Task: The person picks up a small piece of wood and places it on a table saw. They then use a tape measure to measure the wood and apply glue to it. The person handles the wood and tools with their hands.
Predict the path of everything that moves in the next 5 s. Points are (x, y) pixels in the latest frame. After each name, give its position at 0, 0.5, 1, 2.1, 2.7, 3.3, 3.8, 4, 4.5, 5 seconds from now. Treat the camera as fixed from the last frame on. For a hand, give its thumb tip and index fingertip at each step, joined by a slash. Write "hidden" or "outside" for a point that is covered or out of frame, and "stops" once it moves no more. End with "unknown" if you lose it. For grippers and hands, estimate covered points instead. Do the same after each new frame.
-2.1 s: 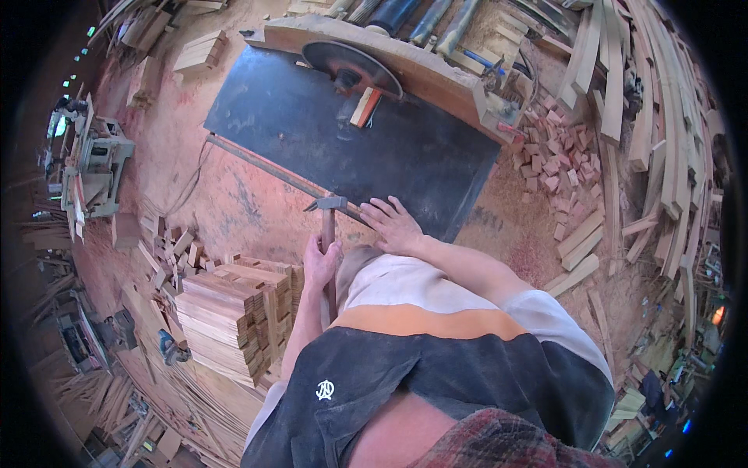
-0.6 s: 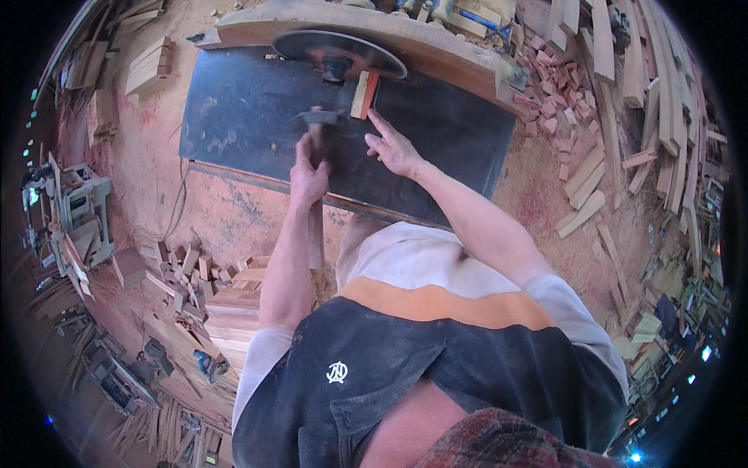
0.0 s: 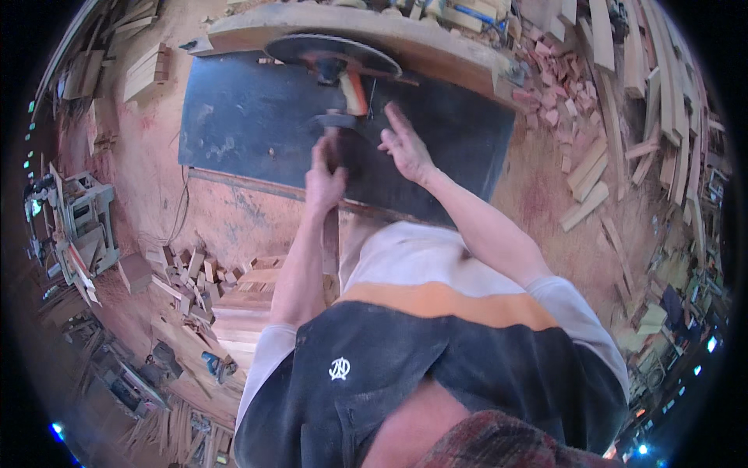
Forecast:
hammer with wooden handle: (332, 170) (302, 220) (358, 206) (357, 227) stops
small red-orange wood block: (354, 92) (339, 100) (339, 100) (311, 124) (408, 171) (407, 173) (396, 169) (386, 168) (337, 136) (335, 127)
left hand: (339, 170)/(323, 138) (318, 216)/(294, 190) (371, 190)/(369, 169) (311, 143)/(298, 143) (402, 186)/(408, 194) (395, 182)/(401, 190) (388, 184)/(385, 172) (369, 169)/(364, 159) (352, 142)/(318, 115) (347, 145)/(323, 132)
right hand: (386, 135)/(390, 111) (366, 193)/(364, 177) (418, 204)/(418, 191) (429, 203)/(430, 189) (405, 173)/(403, 162) (407, 169)/(413, 148) (410, 167)/(417, 152) (400, 173)/(412, 163) (402, 208)/(403, 186) (429, 212)/(432, 195)

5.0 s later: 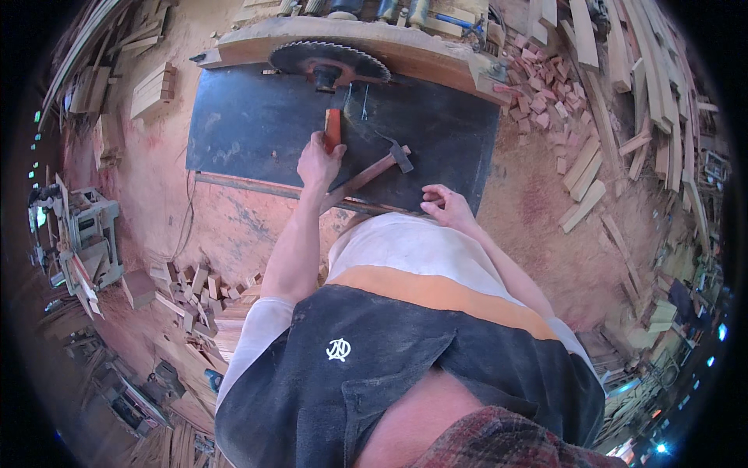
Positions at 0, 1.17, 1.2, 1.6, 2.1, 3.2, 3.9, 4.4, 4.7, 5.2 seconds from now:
hammer with wooden handle: (363, 178) (267, 159) (266, 156) (261, 155) (260, 163) (260, 163) (260, 163) (260, 151) (251, 132) hidden
left hand: (344, 147)/(322, 136) (275, 167)/(263, 168) (272, 166)/(260, 167) (279, 169)/(259, 159) (357, 230)/(347, 223) (347, 242)/(336, 240) (276, 215)/(264, 203) (264, 156)/(256, 147) (252, 129)/(247, 117) (434, 248)/(440, 236)
right hand: (424, 206)/(426, 191) (417, 216)/(421, 201) (416, 217)/(419, 202) (405, 212)/(407, 196) (419, 200)/(416, 186) (412, 204)/(407, 190) (346, 249)/(347, 232) (447, 273)/(452, 268) (415, 306)/(417, 306) (426, 309)/(426, 308)

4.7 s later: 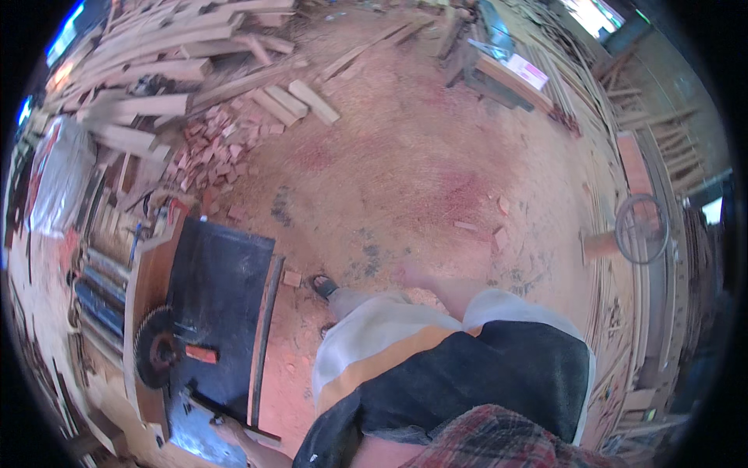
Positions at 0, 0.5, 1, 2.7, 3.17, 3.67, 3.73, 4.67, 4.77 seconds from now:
left hand: (219, 416)/(210, 418) (308, 272)/(300, 265) (339, 236)/(329, 242) (423, 269)/(422, 266) (412, 281)/(411, 279) (380, 246)/(378, 243) (380, 243)/(376, 240) (441, 159)/(433, 163) (456, 133)/(448, 136)
right hand: (389, 279)/(393, 276) (396, 266)/(398, 265) (449, 273)/(448, 279) (337, 322)/(330, 324) (330, 309)/(321, 309) (347, 319)/(337, 323) (355, 318)/(345, 322) (457, 239)/(451, 248) (469, 225)/(463, 233)

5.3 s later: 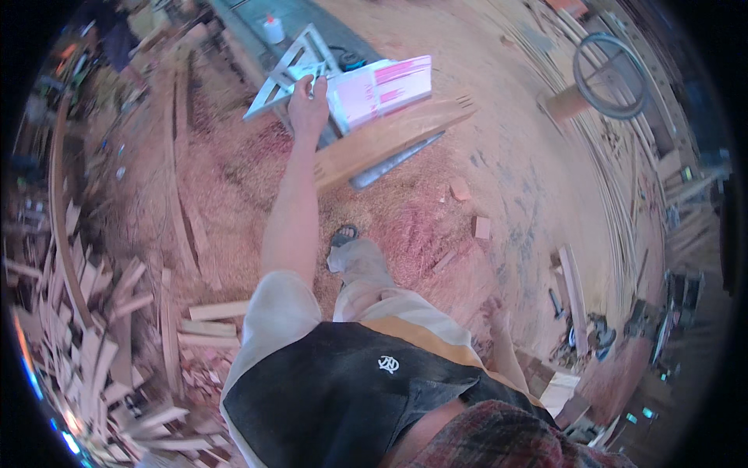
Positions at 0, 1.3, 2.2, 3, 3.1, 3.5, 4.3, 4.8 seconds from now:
blue and black tape measure: hidden (457, 360) (403, 456) outside outside outside outside outside
left hand: (330, 82)/(310, 75) (451, 364)/(464, 358) (466, 406)/(467, 399) outside outside outside outside outside
right hand: (487, 298)/(485, 296) (454, 378)/(451, 360) (403, 465)/(400, 456) outside outside outside outside outside

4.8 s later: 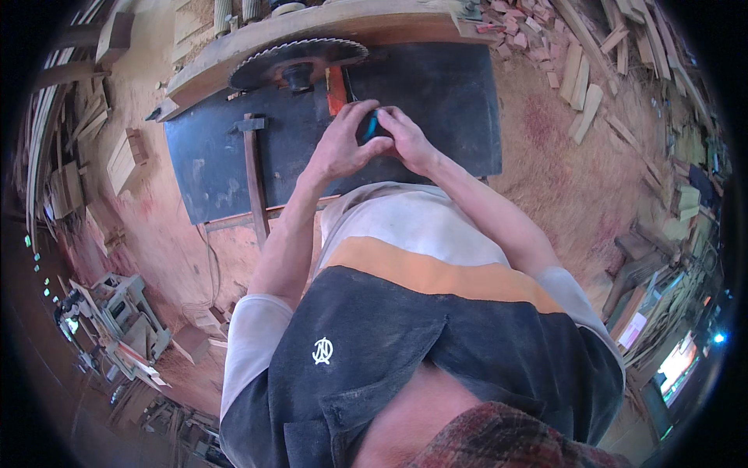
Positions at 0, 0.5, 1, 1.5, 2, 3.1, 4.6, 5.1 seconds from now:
blue and black tape measure: (370, 126) (283, 112) (262, 113) (311, 136) (445, 147) (453, 70) stops
left hand: (381, 134)/(365, 100) (301, 112)/(291, 101) (271, 108)/(265, 103) (321, 132)/(316, 132) (399, 126)/(391, 124) (354, 108)/(325, 103) (343, 107)/(322, 98) (344, 105)/(321, 97)
right hand: (382, 108)/(371, 115) (376, 72)/(375, 76) (376, 64)/(377, 62) (391, 81)/(385, 81) (435, 116)/(424, 126) (412, 60)/(434, 68) (411, 62)/(434, 66) (411, 60)/(426, 62)

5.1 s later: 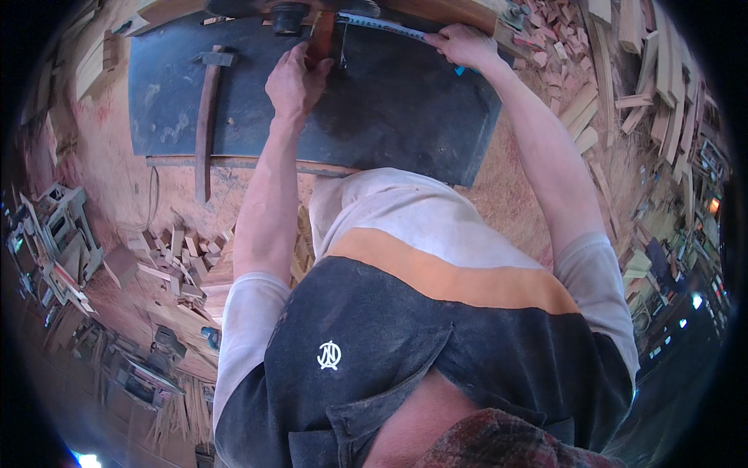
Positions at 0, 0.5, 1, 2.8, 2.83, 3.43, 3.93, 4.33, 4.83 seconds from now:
blue and black tape measure: (460, 66) (459, 67) (461, 66) (460, 70) (459, 70) (465, 77) (455, 164) (464, 127) (459, 100)
right hand: (424, 37)/(438, 44) (422, 36)/(442, 45) (423, 36)/(445, 47) (427, 38)/(442, 45) (427, 37)/(442, 45) (430, 43)/(447, 59) (438, 128)/(441, 147) (444, 89)/(450, 106) (433, 65)/(444, 79)

